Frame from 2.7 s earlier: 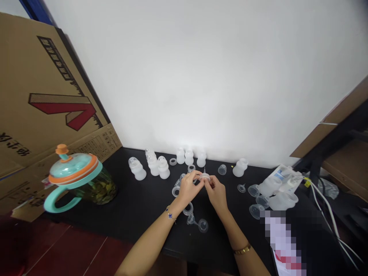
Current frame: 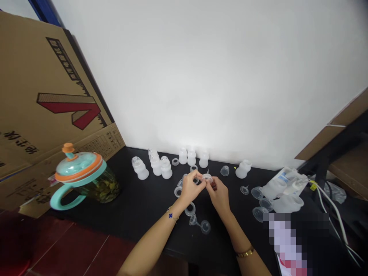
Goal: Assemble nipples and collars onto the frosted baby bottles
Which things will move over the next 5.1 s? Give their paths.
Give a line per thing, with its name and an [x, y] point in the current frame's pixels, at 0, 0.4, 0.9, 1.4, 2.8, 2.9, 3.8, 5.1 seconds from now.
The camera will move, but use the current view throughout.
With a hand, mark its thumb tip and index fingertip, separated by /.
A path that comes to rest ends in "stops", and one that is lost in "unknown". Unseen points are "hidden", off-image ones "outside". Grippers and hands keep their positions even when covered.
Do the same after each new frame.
left hand: [203, 179]/[203, 180] [204, 180]/[202, 181] [203, 178]/[202, 180] [204, 179]/[205, 175] [205, 176]/[206, 177] [205, 176]/[206, 177] [205, 178]/[206, 179] [203, 178]/[205, 172]
right hand: [207, 180]/[206, 182] [206, 180]/[206, 182] [206, 180]/[205, 180] [207, 180]/[206, 182] [208, 177]/[206, 177] [208, 177]/[206, 177] [208, 178]/[206, 178] [207, 179]/[208, 173]

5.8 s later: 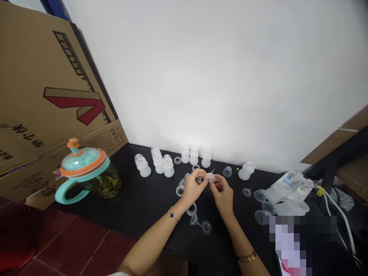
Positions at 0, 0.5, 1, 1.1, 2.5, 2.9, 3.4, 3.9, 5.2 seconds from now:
right hand: [211, 180]/[212, 176] [210, 179]/[208, 178] [210, 180]/[208, 180] [210, 180]/[208, 180] [210, 181]/[209, 185] [210, 181]/[210, 185] [210, 181]/[209, 184] [210, 181]/[208, 180] [211, 180]/[209, 184]

